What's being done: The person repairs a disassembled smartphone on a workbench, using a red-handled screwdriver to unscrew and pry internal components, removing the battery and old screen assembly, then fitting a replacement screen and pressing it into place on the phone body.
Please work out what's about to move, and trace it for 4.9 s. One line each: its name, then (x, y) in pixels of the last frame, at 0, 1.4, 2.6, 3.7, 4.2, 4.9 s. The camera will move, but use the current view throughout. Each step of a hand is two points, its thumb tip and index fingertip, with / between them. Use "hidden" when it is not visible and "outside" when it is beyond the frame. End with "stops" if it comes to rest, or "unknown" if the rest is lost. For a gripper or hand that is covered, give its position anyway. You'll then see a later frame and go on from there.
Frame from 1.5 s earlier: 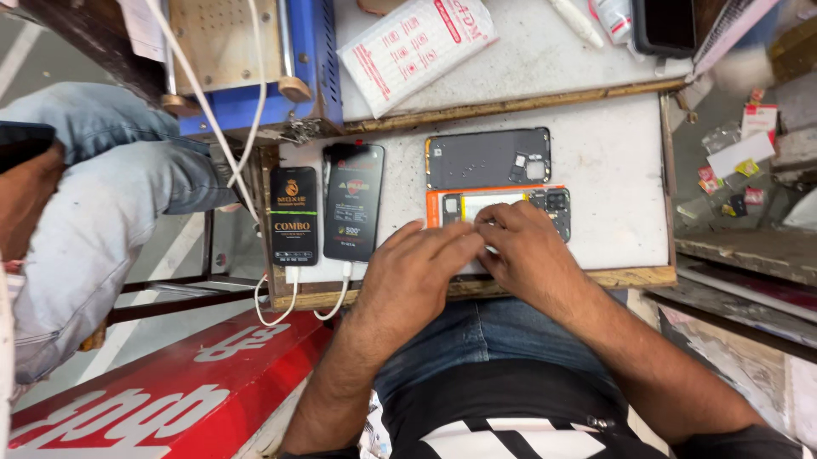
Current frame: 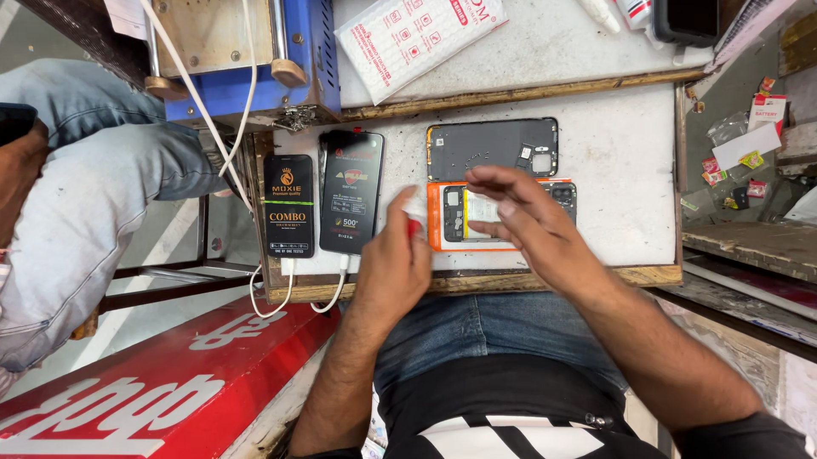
red-handled screwdriver: (414, 224) (445, 229) (428, 166) hidden (515, 170) hidden
small black speaker module: (453, 214) (454, 215) (468, 143) stops
left hand: (424, 235)/(405, 185) (466, 249)/(442, 183) (434, 180)/(439, 148) (533, 196)/(540, 168) (531, 183)/(525, 145) (528, 180)/(532, 146)
right hand: (497, 206)/(475, 173) (536, 191)/(505, 159) (549, 250)/(557, 183) (532, 255)/(542, 184) (532, 251)/(539, 185) (540, 218)/(535, 186)

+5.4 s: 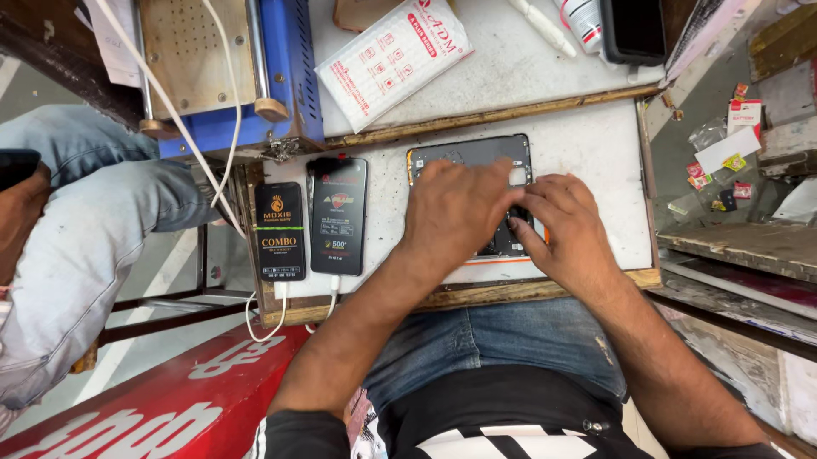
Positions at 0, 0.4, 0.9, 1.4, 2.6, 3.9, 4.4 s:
red-handled screwdriver: hidden (456, 184) (474, 217) hidden hidden hidden hidden
left hand: (512, 196)/(507, 168) (473, 180)/(444, 158) (497, 221)/(479, 191) (505, 240)/(521, 214) (504, 237)/(529, 215) (511, 238)/(529, 212) (509, 238)/(527, 201)
right hand: (515, 224)/(519, 197) (488, 198)/(486, 180) (531, 206)/(522, 189) (530, 227)/(523, 207) (519, 243)/(516, 220) stops

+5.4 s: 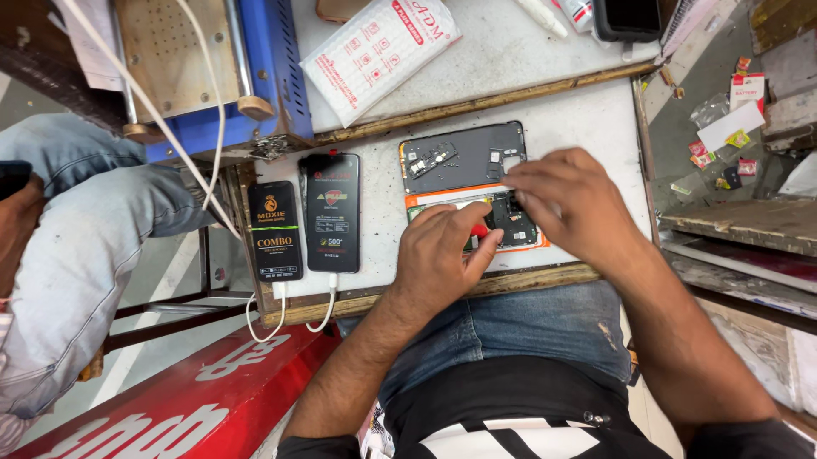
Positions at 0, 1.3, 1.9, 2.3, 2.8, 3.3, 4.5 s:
red-handled screwdriver: (480, 231) hidden hidden (511, 258) hidden hidden (447, 234)
left hand: (499, 235)/(483, 204) (504, 256)/(518, 238) (504, 256)/(516, 235) (513, 272)/(535, 253) (513, 256)/(529, 235) (521, 253)/(524, 233) (467, 234)/(430, 221)
right hand: (520, 206)/(505, 182) (522, 256)/(508, 217) (524, 263)/(527, 245) (520, 275)/(525, 260) (492, 173)/(493, 163) (530, 212)/(526, 197) (484, 227)/(483, 217)

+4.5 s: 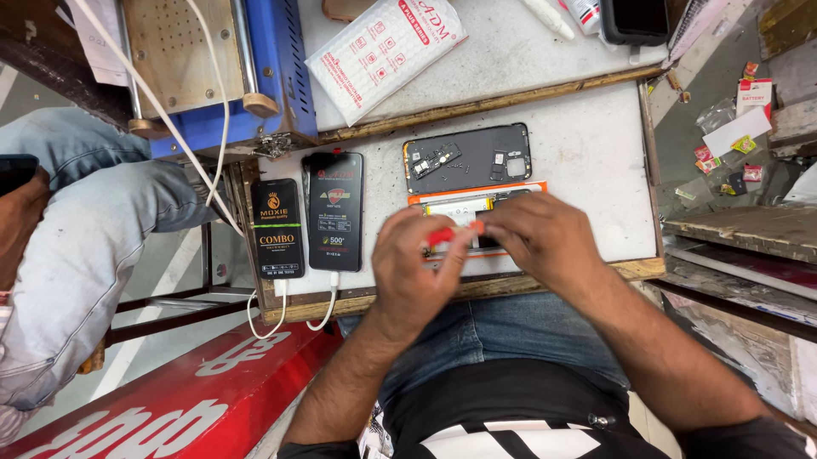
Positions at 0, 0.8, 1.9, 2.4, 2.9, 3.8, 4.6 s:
red-handled screwdriver: (449, 235) (350, 219) (350, 225) (378, 224) (388, 229) (406, 227) (504, 203)
left hand: (469, 236)/(433, 221) (366, 213)/(321, 200) (367, 218)/(325, 204) (396, 221)/(357, 200) (406, 226)/(370, 202) (423, 223)/(386, 196) (505, 212)/(508, 182)
right hand: (486, 229)/(486, 219) (468, 159)/(459, 143) (468, 144)/(462, 128) (552, 215)/(546, 186) (526, 244)/(520, 215) (530, 269)/(524, 207) (523, 270)/(523, 203)

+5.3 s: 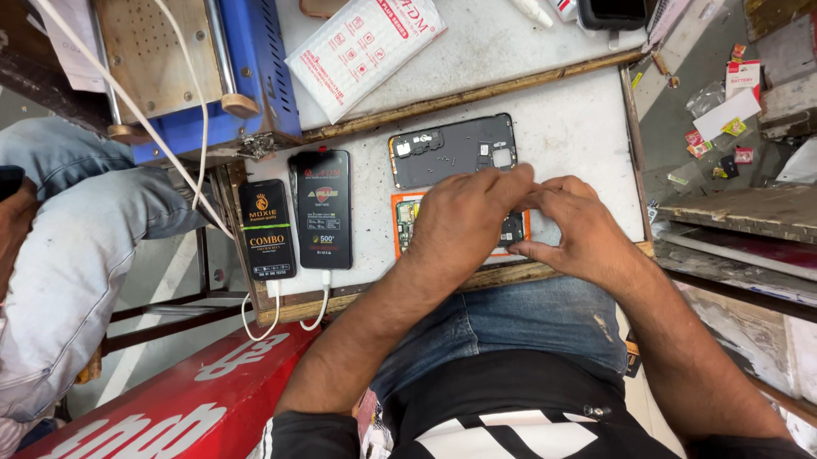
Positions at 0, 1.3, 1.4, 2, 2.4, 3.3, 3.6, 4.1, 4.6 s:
red-handled screwdriver: hidden hidden hidden hidden (454, 171) (309, 241) (395, 237) (396, 245) (400, 248)
left hand: (509, 196)/(524, 166) (505, 190)/(520, 157) (508, 187)/(509, 155) (515, 190)/(518, 158) (476, 169)/(451, 141) (325, 231)/(285, 222) (405, 235)/(376, 216) (407, 242)/(380, 224) (411, 244)/(384, 227)
right hand: (517, 256)/(518, 203) (521, 255)/(522, 215) (522, 255)/(522, 214) (523, 251)/(523, 204) (503, 201)/(500, 170) (518, 207)/(523, 188) (521, 202)/(526, 182) (528, 206)/(524, 186) (537, 210)/(526, 181)

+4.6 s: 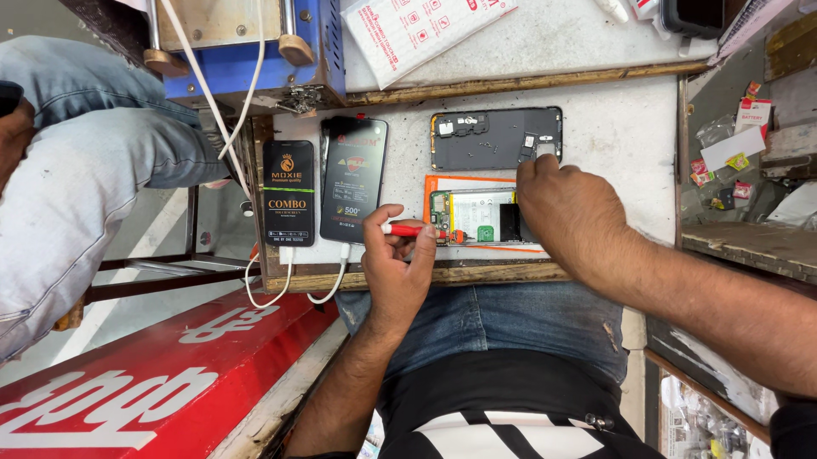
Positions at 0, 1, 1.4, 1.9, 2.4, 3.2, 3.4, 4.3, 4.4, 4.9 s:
red-handled screwdriver: (416, 232) (418, 229) (478, 207) (527, 188) (565, 192) hidden hidden hidden hidden (474, 166)
left hand: (428, 230)/(402, 208) (431, 228)/(404, 205) (491, 212)/(472, 172) (545, 198)/(537, 154) (572, 223)/(594, 198) (576, 200)/(595, 168) (574, 212)/(600, 172) (574, 195)/(601, 165) (571, 197)/(597, 159) (497, 172)/(480, 135)
right hand: (559, 213)/(553, 182) (513, 143)/(508, 132) (546, 246)/(553, 177) (536, 260)/(566, 173) (546, 252)/(565, 184) (546, 251)/(579, 178) (549, 249)/(592, 185) (550, 248)/(578, 183) (548, 248)/(574, 195) (547, 233)/(546, 189)

